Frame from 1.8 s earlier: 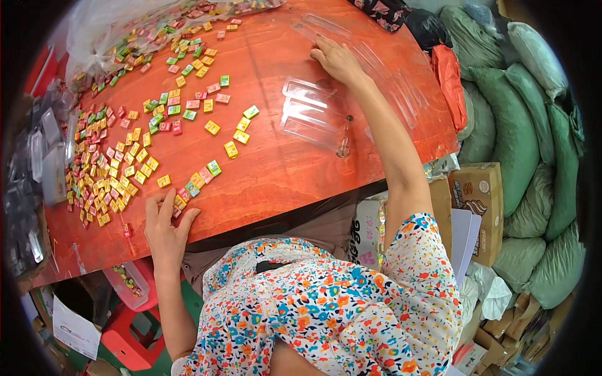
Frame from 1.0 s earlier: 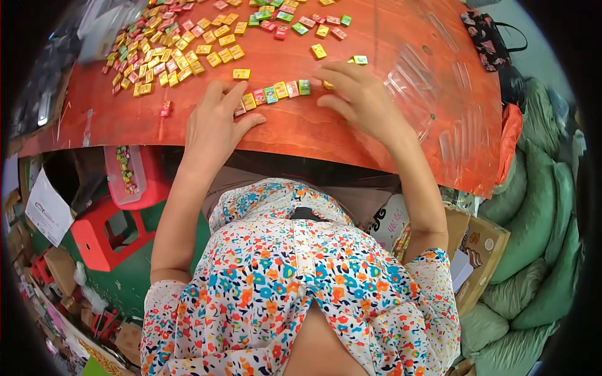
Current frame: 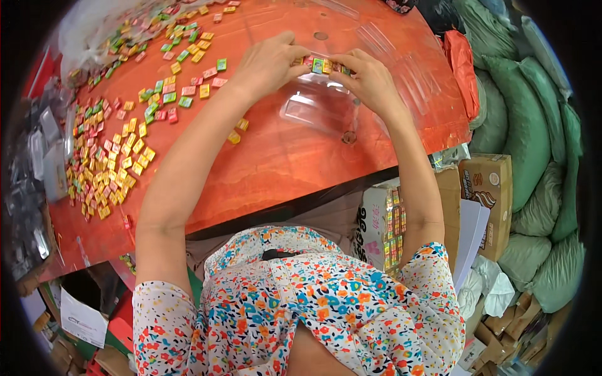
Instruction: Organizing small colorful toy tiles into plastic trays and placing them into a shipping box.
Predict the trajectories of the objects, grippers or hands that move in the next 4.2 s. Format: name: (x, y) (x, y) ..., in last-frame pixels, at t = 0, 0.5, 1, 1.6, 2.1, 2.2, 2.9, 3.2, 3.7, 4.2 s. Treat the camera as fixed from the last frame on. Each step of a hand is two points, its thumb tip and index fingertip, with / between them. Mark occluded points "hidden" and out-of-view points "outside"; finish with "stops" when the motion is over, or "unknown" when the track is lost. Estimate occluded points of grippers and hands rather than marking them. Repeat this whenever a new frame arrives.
left hand: (304, 68)/(304, 56) (303, 68)/(304, 47) (317, 97)/(313, 51) (332, 99)/(317, 53) (228, 75)/(221, 62) (197, 82)/(190, 79) (206, 80)/(197, 79) (209, 80)/(205, 74) (197, 81)/(201, 67) (190, 100)/(190, 93)

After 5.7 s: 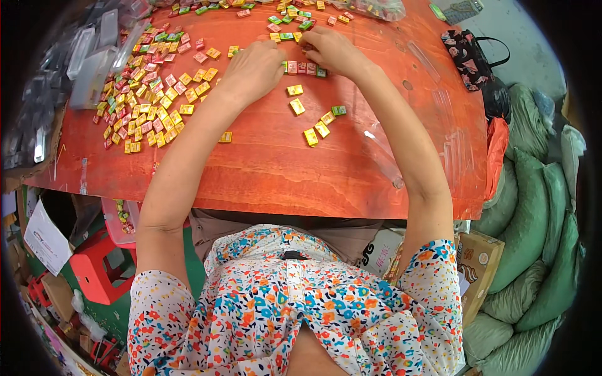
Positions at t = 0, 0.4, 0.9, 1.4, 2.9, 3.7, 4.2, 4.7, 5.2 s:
row of pink, green and yellow toy tiles: (303, 69) (312, 68) (320, 72) (408, 124) (398, 118) (398, 118) (398, 118) (398, 118) hidden
green toy tile: (321, 71) (321, 71) (323, 73) (401, 123) hidden hidden hidden hidden hidden
yellow toy tile: (299, 38) (341, 67) (341, 72) (414, 129) hidden hidden hidden hidden hidden
left hand: (277, 64)/(275, 62) (287, 74)/(277, 64) (298, 75)/(290, 64) (381, 112)/(384, 99) (351, 102)/(350, 66) (301, 83)/(295, 49) (291, 74)/(286, 68) (302, 73)/(297, 58) (295, 81)/(287, 69)
right hand: (302, 49)/(304, 41) (339, 70)/(332, 54) (326, 75)/(326, 61) (400, 126)/(405, 113) (381, 100)/(382, 84) (311, 67)/(308, 48) (308, 67)/(306, 55) (322, 69)/(329, 59) (305, 27)/(311, 21)

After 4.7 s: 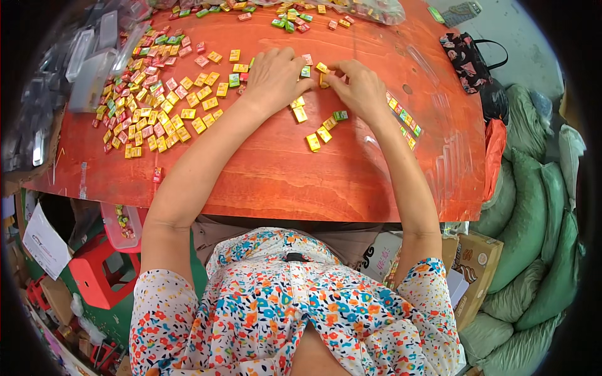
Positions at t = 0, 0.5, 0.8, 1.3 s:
left hand: (304, 79)/(299, 63) (297, 86)/(289, 74) (294, 90)/(286, 73) (302, 75)/(294, 58)
right hand: (324, 75)/(330, 65) (307, 32)/(313, 26) (303, 36)/(306, 27) (313, 63)/(313, 51)

